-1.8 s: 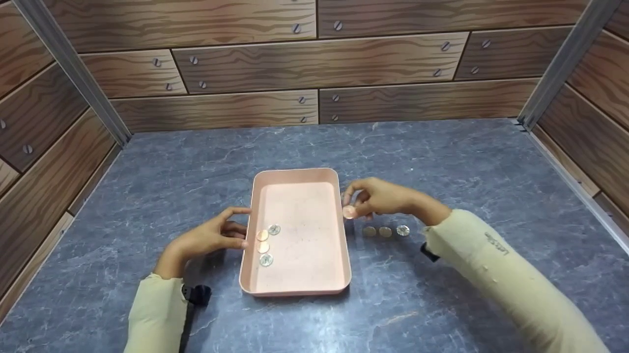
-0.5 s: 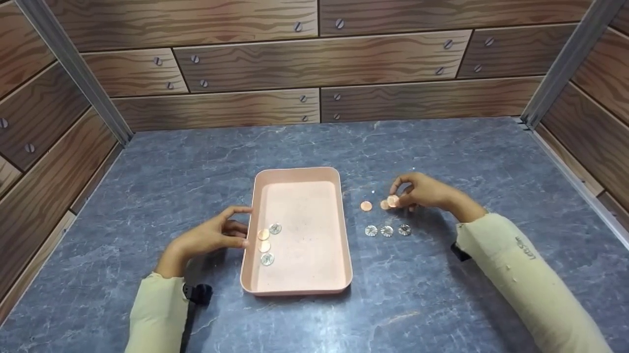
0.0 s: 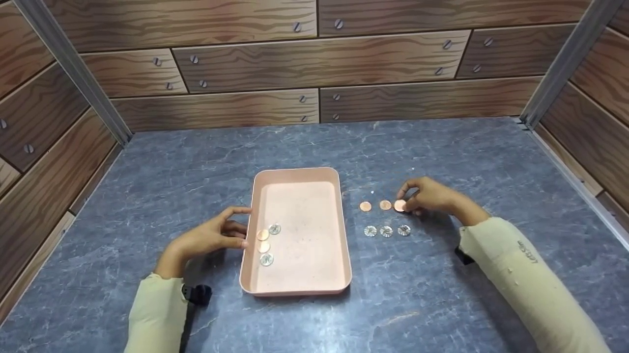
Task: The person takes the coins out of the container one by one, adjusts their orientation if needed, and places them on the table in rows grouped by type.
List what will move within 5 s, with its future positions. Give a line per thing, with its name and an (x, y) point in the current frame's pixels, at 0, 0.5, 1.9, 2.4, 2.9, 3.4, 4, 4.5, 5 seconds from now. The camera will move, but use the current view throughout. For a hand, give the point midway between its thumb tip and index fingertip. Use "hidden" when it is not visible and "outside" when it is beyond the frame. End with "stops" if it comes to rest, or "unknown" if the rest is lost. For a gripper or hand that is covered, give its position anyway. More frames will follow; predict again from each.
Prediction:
right hand: (408, 209) (410, 208) (413, 206) (411, 196) (396, 185) (357, 182) (311, 189) (286, 205) (277, 233)

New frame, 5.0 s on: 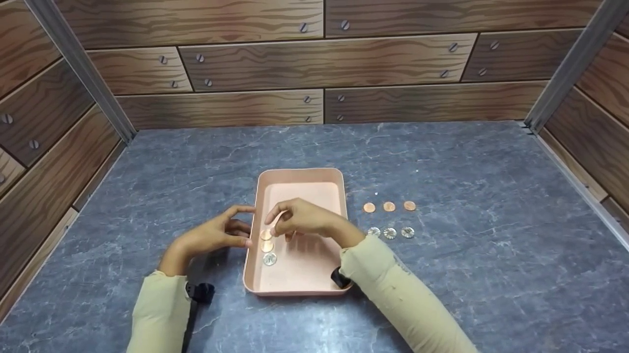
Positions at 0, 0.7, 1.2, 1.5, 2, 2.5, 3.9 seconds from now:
right hand: (280, 233) (282, 255) stops

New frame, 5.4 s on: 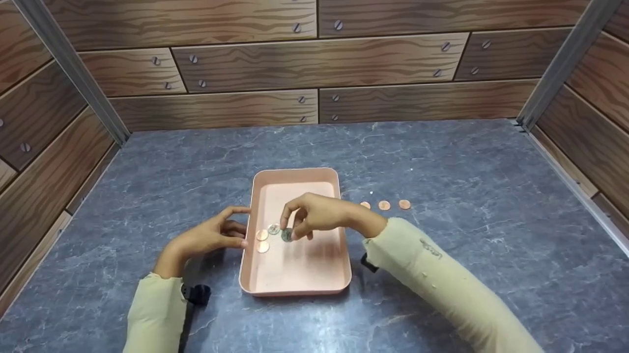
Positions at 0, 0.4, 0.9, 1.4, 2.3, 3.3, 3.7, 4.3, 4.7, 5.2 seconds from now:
silver coin: (288, 235) (317, 220) (358, 208) (395, 213) (419, 226) stops
right hand: (299, 238) (327, 224) (365, 212) (402, 218) (425, 229) (428, 231) (427, 231) (428, 225) (435, 204) (426, 186)

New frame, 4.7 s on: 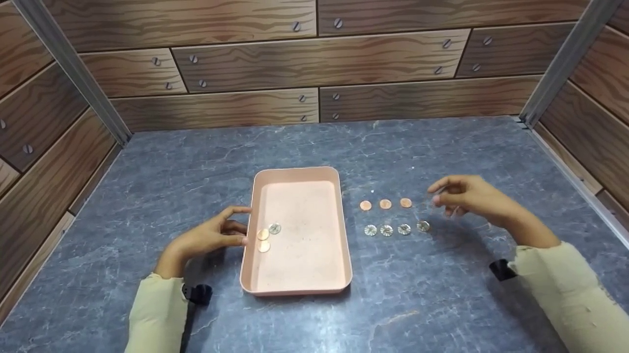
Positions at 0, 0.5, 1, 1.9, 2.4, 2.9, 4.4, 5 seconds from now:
right hand: (436, 202) (427, 184) (392, 178) (310, 189) (282, 209) (272, 226) (279, 248) (283, 249)

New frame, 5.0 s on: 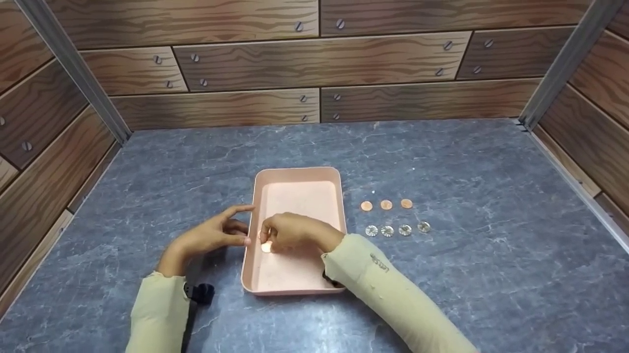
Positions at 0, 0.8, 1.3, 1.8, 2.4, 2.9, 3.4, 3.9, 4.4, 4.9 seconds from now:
copper coin: (267, 247) (270, 247) (269, 248) (268, 248) (266, 248) (266, 235) (269, 227) (293, 214) (331, 203) (369, 193)
right hand: (283, 249) (284, 248) (285, 248) (283, 250) (281, 249) (281, 238) (282, 230) (305, 218) (340, 207) (377, 198)

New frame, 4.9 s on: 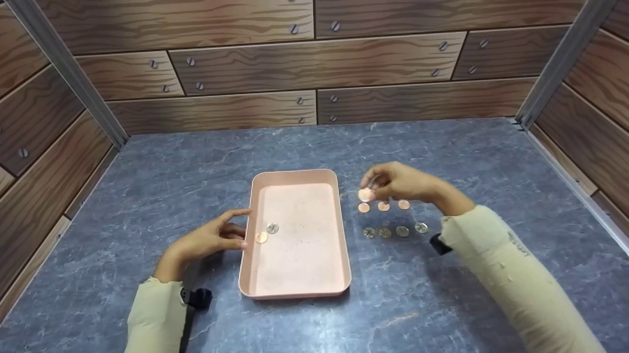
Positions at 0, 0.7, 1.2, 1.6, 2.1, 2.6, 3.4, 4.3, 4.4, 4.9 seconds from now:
copper coin: (366, 195) (403, 191) (419, 195) (420, 201) stops
right hand: (374, 199) (410, 195) (425, 199) (426, 206) (427, 209) (426, 209) (426, 209) (398, 192) (390, 192) (353, 191)

